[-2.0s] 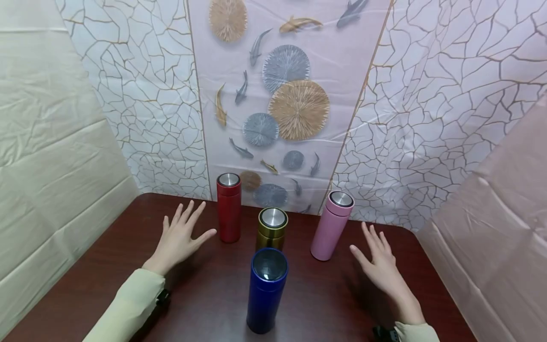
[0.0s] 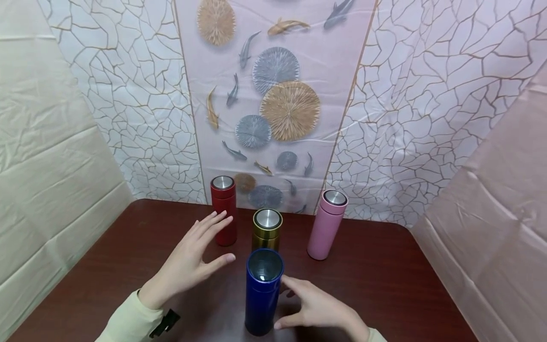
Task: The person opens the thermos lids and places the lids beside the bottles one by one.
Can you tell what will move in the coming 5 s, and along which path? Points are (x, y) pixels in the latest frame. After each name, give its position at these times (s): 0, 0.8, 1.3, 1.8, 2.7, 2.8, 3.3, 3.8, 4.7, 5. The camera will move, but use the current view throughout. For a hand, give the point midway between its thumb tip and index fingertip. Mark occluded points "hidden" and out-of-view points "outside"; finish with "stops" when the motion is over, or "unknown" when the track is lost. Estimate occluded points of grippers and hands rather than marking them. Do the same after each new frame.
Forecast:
blue thermos lid: (265, 269) (263, 269) (263, 269) (261, 269) (247, 265) (247, 267) (248, 269) (245, 285) (226, 288) (226, 286)
left hand: (240, 237) (241, 244) (242, 245) (246, 250) (251, 263) (252, 264) (256, 269) (260, 283) (242, 283) (243, 280)
right hand: (276, 297) (258, 303) (257, 303) (257, 303) (253, 299) (253, 300) (255, 304) (260, 309) (265, 310) (265, 310)

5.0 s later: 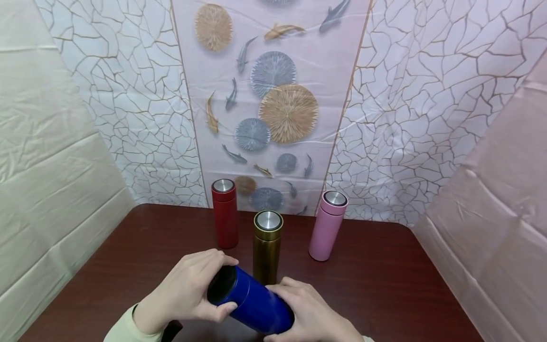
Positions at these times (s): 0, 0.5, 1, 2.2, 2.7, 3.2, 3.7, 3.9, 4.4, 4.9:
blue thermos bottle: (264, 310) (263, 305) (265, 304) (264, 295) (269, 303) (274, 320) (269, 317) (271, 314) (273, 303) (275, 297)
blue thermos lid: (227, 287) (227, 283) (232, 285) (233, 272) (236, 279) (233, 307) (235, 299) (238, 294) (243, 281) (236, 278)
left hand: (243, 281) (243, 275) (244, 277) (240, 261) (250, 269) (256, 299) (254, 288) (255, 281) (254, 270) (255, 272)
right hand: (266, 311) (267, 307) (269, 305) (269, 297) (271, 304) (272, 321) (267, 316) (268, 314) (274, 304) (274, 299)

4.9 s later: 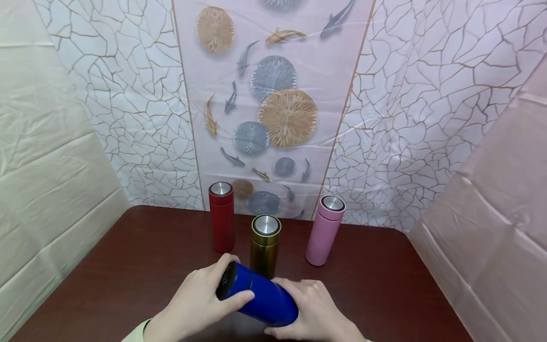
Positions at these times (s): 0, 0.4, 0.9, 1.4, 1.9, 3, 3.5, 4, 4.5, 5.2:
blue thermos bottle: (273, 303) (277, 324) (278, 318) (284, 302) (287, 301) (281, 299) (284, 299) (284, 303) stops
blue thermos lid: (234, 283) (235, 315) (242, 305) (247, 292) (249, 297) (241, 292) (245, 289) (245, 293) stops
left hand: (253, 277) (258, 313) (261, 306) (264, 296) (256, 293) (247, 295) (255, 285) (258, 295) (251, 296) (254, 293)
right hand: (272, 305) (274, 325) (275, 319) (285, 302) (290, 298) (287, 298) (289, 298) (289, 302) stops

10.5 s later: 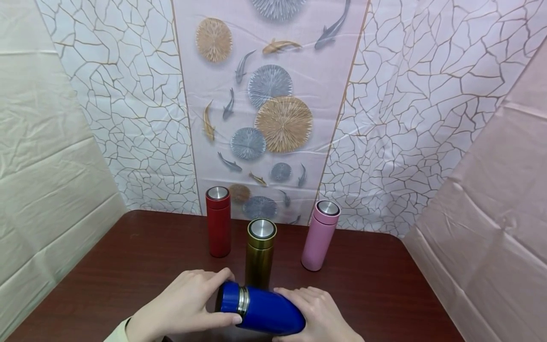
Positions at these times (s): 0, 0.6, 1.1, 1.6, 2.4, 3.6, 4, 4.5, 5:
blue thermos bottle: (273, 312) (276, 301) (277, 299) (277, 299) (279, 295) (280, 296) (279, 297) stops
blue thermos lid: (228, 298) (222, 287) (211, 265) (206, 250) (186, 225) (164, 234) (162, 241) (161, 245) (159, 250)
left hand: (243, 298) (237, 287) (228, 266) (221, 249) (198, 223) (176, 230) (175, 238) (174, 242) (171, 246)
right hand: (279, 313) (285, 304) (286, 301) (287, 301) (288, 297) (288, 298) (287, 299) stops

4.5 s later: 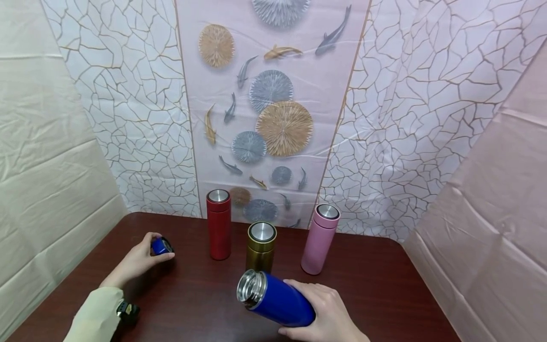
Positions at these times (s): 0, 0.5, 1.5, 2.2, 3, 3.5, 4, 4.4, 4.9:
blue thermos bottle: (279, 300) (277, 303) (275, 303) (276, 302) (322, 264) (354, 250) (371, 252) (372, 254) (377, 256)
left hand: (174, 244) (172, 248) (160, 243) stops
right hand: (286, 303) (285, 305) (284, 305) (286, 305) (322, 265) (354, 247) (369, 247) (373, 249) (380, 251)

